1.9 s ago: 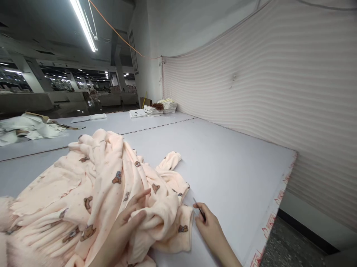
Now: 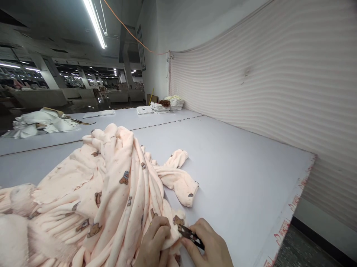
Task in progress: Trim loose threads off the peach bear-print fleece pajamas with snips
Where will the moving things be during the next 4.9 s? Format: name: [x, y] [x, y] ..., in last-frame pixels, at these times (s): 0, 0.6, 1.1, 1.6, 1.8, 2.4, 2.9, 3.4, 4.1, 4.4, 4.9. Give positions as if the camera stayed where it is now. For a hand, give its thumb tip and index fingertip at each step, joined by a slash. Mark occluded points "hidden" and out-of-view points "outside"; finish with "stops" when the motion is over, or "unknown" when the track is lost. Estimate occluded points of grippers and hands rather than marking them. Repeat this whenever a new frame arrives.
black thread snips: [190, 236] [192, 241] [196, 217] [186, 234] [189, 233] [204, 194] [198, 195] [195, 196] [206, 210] [194, 219] [196, 210]
peach bear-print fleece pajama top: [112, 199] [111, 198] [111, 197] [111, 199] [111, 198] [111, 191] stops
left hand: [166, 236]/[169, 244] [170, 241]/[168, 250] [175, 226]/[179, 225] [168, 218]/[171, 215] [168, 223]/[172, 221] [190, 230]/[187, 216] [183, 203]/[182, 198] [177, 200]/[182, 203] [181, 231]/[175, 212] [181, 221]/[176, 199] [177, 208]/[180, 206]
right hand: [185, 238]/[187, 240] [186, 242]/[190, 248] [193, 219]/[192, 221] [182, 237]/[178, 229] [185, 231]/[180, 229] [197, 193]/[195, 198] [197, 195]/[194, 194] [193, 195]/[194, 198] [199, 206]/[197, 200] [190, 213]/[184, 207] [191, 208]/[190, 210]

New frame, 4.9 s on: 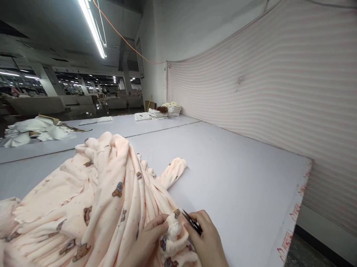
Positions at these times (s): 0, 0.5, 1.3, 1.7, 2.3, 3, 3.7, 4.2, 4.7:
black thread snips: [193, 223] [194, 231] [195, 229] [202, 222] [206, 225] [196, 236] [201, 238] [208, 196] [199, 175]
peach bear-print fleece pajama top: [105, 204] [106, 203] [107, 201] [108, 200] [108, 202] [106, 204] [107, 203] [113, 203] [117, 202]
left hand: [172, 223]/[175, 220] [173, 222]/[175, 220] [175, 218]/[175, 222] [184, 225]/[184, 223] [186, 226]/[185, 223] stops
right hand: [188, 221]/[187, 223] [188, 229]/[183, 218] [184, 222]/[188, 234] [195, 220]/[193, 229] [195, 228]/[198, 234] [191, 235]/[188, 227] [197, 240]/[191, 228] [201, 194]/[202, 196] [193, 174]/[193, 174]

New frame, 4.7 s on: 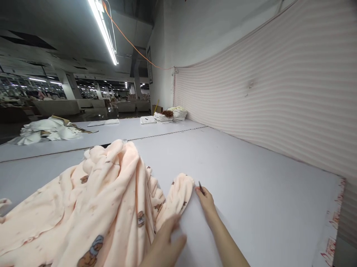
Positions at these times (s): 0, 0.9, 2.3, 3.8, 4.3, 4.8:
black thread snips: [201, 189] [236, 266] outside hidden [134, 154] [133, 160]
peach bear-print fleece pajama top: [106, 215] [100, 228] outside [85, 204] [83, 187] [83, 180]
left hand: [184, 236]/[182, 219] outside/[187, 261] outside [82, 179]/[79, 163] [117, 191]/[106, 179] [114, 148]/[109, 155]
right hand: [195, 187]/[195, 187] [226, 263]/[222, 256] outside [129, 212]/[125, 211] [127, 151]/[127, 160] [129, 158]/[128, 157]

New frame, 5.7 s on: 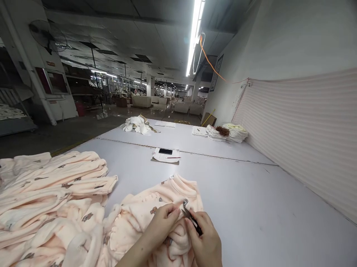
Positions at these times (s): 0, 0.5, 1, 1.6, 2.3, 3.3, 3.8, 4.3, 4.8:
black thread snips: [193, 221] [203, 214] [198, 228] [207, 258] [193, 254] [192, 207] [214, 202] [215, 206] [201, 210]
peach bear-print fleece pajama top: [155, 228] [158, 231] [154, 235] [154, 238] [155, 236] [154, 235] [166, 220] [168, 215] [167, 216]
left hand: [180, 208]/[180, 218] [182, 249]/[186, 247] [174, 262]/[177, 238] [180, 252]/[185, 252] [177, 248]/[179, 253] unknown
right hand: [191, 220]/[188, 212] [193, 216]/[197, 219] [191, 225]/[192, 229] [199, 248]/[196, 251] [189, 255]/[186, 245] [186, 207]/[185, 206] [207, 198]/[211, 207] [209, 203]/[208, 206] [202, 211]/[199, 205]

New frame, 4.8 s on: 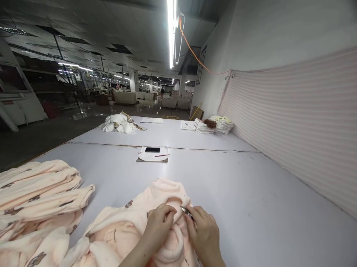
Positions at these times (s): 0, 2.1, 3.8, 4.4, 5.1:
black thread snips: [188, 214] hidden [188, 239] outside [190, 259]
peach bear-print fleece pajama top: [148, 230] [139, 233] [131, 257] [132, 265] [135, 259]
left hand: [171, 211]/[177, 216] [151, 228]/[157, 221] outside/[160, 238] [174, 254]/[176, 262] [170, 250]/[172, 259]

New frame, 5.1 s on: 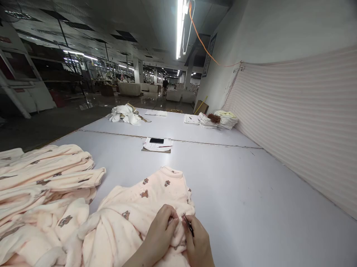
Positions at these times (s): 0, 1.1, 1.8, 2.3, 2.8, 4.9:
black thread snips: [190, 225] [200, 229] [184, 216] [196, 186] [195, 197] [197, 200]
peach bear-print fleece pajama top: [145, 221] [147, 221] [147, 219] [152, 203] [156, 199] [152, 210]
left hand: [174, 217]/[175, 224] [180, 232]/[184, 233] [164, 188]/[162, 184] [173, 205]/[178, 203] [177, 202]/[179, 203] [170, 213]/[176, 214]
right hand: [186, 223]/[181, 225] [194, 225]/[190, 227] [177, 215]/[177, 214] [193, 184]/[193, 187] [194, 195]/[190, 195] [194, 200]/[195, 211]

